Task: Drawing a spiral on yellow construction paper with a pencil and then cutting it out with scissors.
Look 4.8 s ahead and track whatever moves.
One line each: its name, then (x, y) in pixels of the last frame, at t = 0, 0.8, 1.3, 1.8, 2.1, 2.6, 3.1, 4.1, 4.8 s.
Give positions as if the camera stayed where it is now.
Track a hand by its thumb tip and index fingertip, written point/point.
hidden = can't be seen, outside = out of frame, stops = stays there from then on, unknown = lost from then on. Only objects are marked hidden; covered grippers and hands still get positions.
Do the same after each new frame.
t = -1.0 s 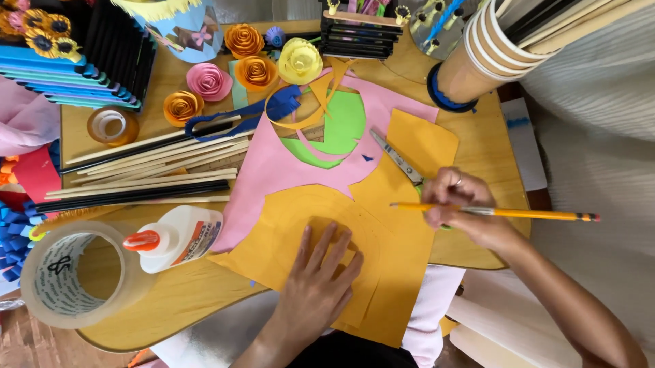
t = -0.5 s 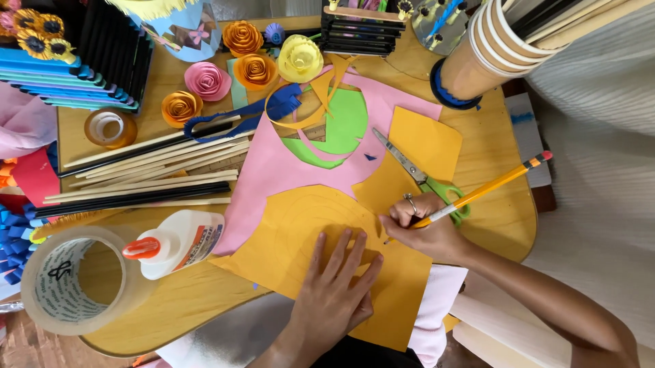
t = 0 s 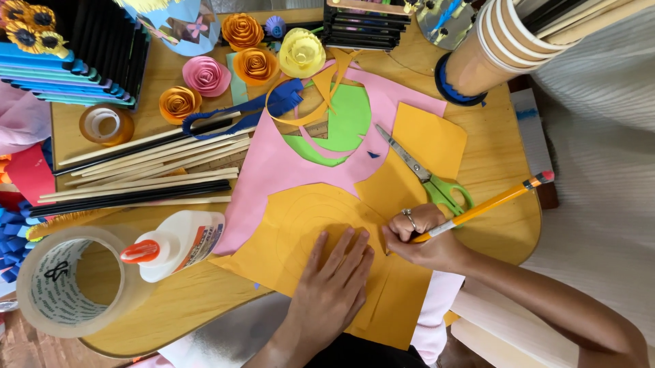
yellow pencil with red eraser: (472, 214) (469, 209) (466, 196) (463, 182) (460, 175) (451, 162) (442, 150) (429, 141) (416, 133)
right hand: (380, 229)/(419, 238) (378, 224)/(416, 233) (375, 214)/(414, 225) (376, 202)/(412, 211) (373, 197)/(410, 206) (367, 186)/(402, 196) (358, 178)/(392, 185) (348, 176)/(380, 179) (335, 167)/(367, 175)

